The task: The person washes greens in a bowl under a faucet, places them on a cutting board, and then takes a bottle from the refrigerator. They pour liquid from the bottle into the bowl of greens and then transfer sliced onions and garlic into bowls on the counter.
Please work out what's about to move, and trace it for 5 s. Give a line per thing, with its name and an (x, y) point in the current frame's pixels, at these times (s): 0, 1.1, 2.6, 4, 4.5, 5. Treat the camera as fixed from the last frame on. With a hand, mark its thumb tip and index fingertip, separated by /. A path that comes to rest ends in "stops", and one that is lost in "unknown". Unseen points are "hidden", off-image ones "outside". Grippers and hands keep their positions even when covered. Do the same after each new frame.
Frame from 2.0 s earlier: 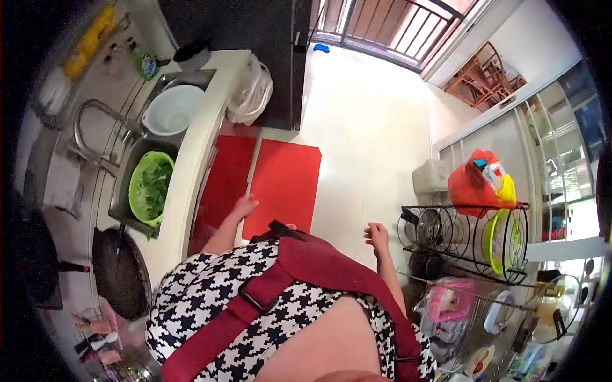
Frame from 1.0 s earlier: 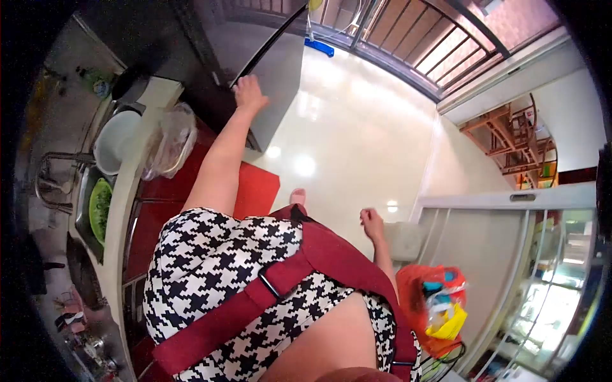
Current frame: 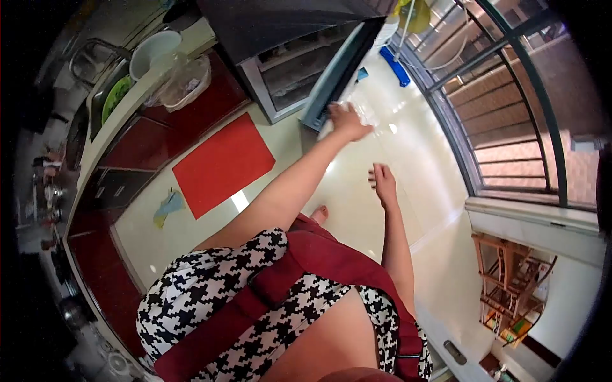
dark lower refrigerator door: (335, 81) (404, 124) (416, 115) (312, 84) (287, 88) (281, 76)
plastic bottle of yellow liquid: hidden (301, 37) (338, 72) (173, 145) (144, 163) (139, 159)
left hand: (371, 129)/(346, 102) (303, 49)/(299, 55) (339, 78)/(343, 81) (175, 150)/(184, 141) (147, 171)/(153, 157) (157, 159)/(141, 171)
right hand: (376, 166)/(373, 167) (440, 137)/(453, 128) (450, 133)/(459, 123) (297, 99)/(326, 84) (305, 75)/(309, 82) (298, 60)/(287, 66)

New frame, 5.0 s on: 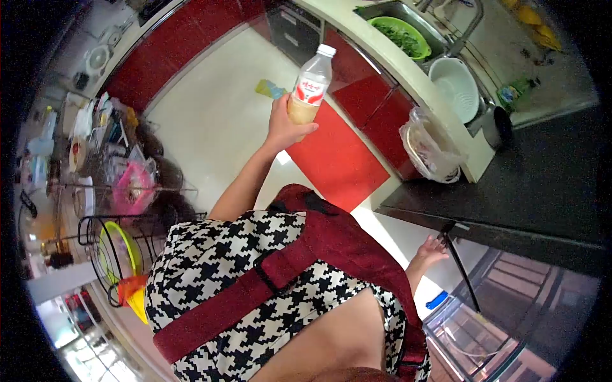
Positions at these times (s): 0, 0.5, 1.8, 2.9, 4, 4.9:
plastic bottle of yellow liquid: (310, 88) (299, 83) outside outside (445, 101) (446, 107)
left hand: (314, 123)/(292, 96) (295, 104)/(275, 76) outside outside (365, 16)/(370, 14) (367, 18)/(372, 13)
right hand: (450, 258)/(444, 245) (373, 140)/(374, 135) outside outside (451, 91)/(459, 101) (413, 85)/(412, 89)

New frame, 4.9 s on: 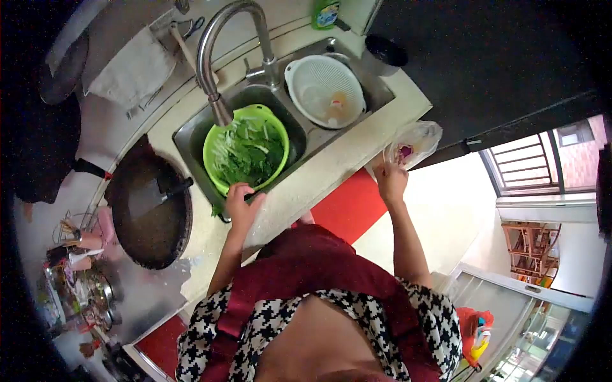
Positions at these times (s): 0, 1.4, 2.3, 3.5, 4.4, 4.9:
left hand: (261, 197)/(250, 188) (217, 355)/(205, 359) outside outside (150, 378)/(149, 379) (149, 379)/(148, 379)
right hand: (378, 167)/(382, 169) (240, 297)/(234, 292) (176, 332)/(171, 328) (141, 338)/(142, 334) (50, 290)/(57, 290) (51, 286)/(53, 284)

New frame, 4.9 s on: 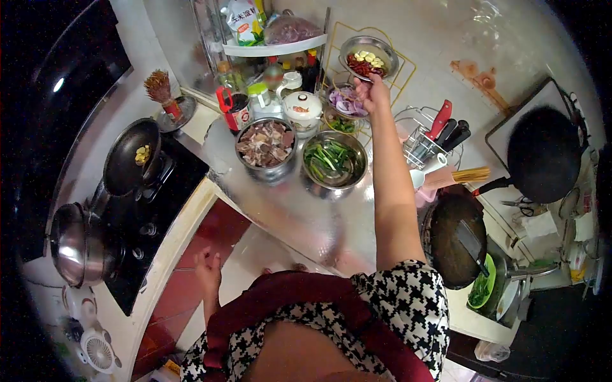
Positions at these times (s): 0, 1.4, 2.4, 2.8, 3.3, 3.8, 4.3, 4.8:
left hand: (217, 255)/(209, 249) (228, 255)/(220, 249) (234, 253)/(226, 246) (237, 250)/(230, 244) (254, 230)/(252, 222) stops
right hand: (370, 74)/(362, 73) (383, 117)/(372, 119) (376, 150)/(369, 151) (372, 154)/(364, 156) (405, 211)/(398, 210) (378, 249)/(371, 247) (373, 243)/(366, 240) (369, 234)/(362, 231)

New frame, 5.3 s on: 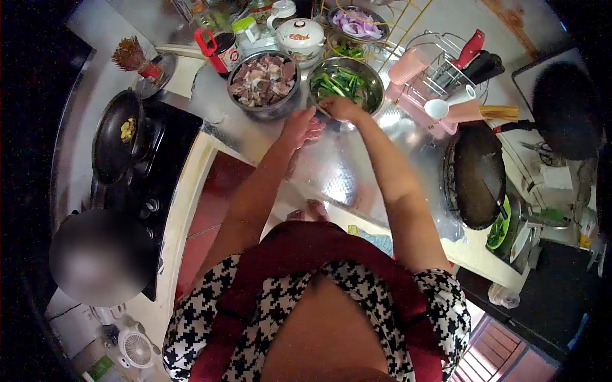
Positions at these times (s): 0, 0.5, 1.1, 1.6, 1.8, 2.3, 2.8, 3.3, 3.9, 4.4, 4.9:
shallow steel bowl: (359, 25) (359, 25) (357, 24) (359, 24) (359, 24) (355, 23) (324, 75) (331, 85) (333, 80) (336, 75) (331, 61)
deep steel vegetable bowl: (345, 89) (346, 91) (340, 92) (337, 91) (338, 90) (341, 88) (358, 79) stops
sliced red onions: (357, 24) (357, 24) (356, 23) (357, 24) (356, 23) (352, 22) (324, 76) (327, 87) (328, 92) (330, 104) (327, 103)
cut green scallions: (341, 85) (345, 77) (349, 89) (344, 88) (345, 88) (345, 88) hidden hidden hidden hidden (353, 81)
left hand: (313, 109)/(314, 112) (318, 108)/(317, 108) (314, 108)/(315, 108) (313, 113)/(309, 115) (314, 114)/(306, 114) (313, 111)/(304, 111) (303, 73)/(304, 70) (313, 76)/(318, 82) (322, 82)/(320, 66) (327, 85)/(336, 63) (311, 74)/(318, 46)
right hand: (323, 107)/(321, 103) (338, 94)/(339, 93) (368, 42)/(367, 53) (379, 34)/(387, 42) (373, 29)/(371, 36) (372, 36)/(372, 39) (353, 87)/(357, 88) (321, 83)/(334, 61) (326, 78)/(336, 68) (336, 105)/(340, 89) (342, 103)/(340, 95)

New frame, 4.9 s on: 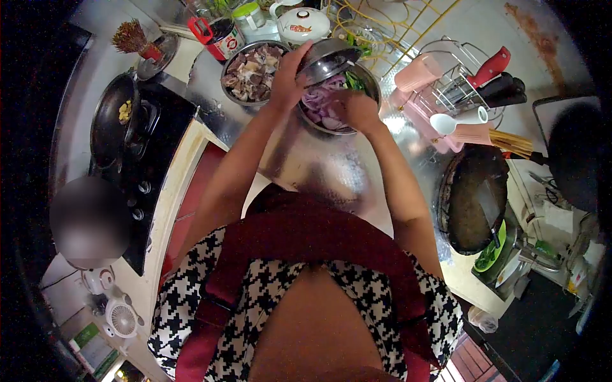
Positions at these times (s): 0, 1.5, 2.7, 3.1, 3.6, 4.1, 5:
shallow steel bowl: (327, 60) (262, 84) (279, 107) (355, 167) (400, 187) (401, 183) (416, 205)
sliced red onions: (324, 102) (327, 101) (347, 105) (331, 101) stops
left hand: (303, 74)/(311, 44) (245, 111)/(244, 101) (254, 138)/(251, 111) (327, 162)/(333, 154) (383, 197)/(385, 192) (387, 197)/(379, 190) (388, 218)/(379, 227)
right hand: (338, 106)/(336, 97) (337, 106)/(333, 94) (360, 106)/(363, 97) (401, 214)/(396, 212) (414, 285)/(411, 281) (421, 296)/(417, 295) (414, 313)/(414, 309)

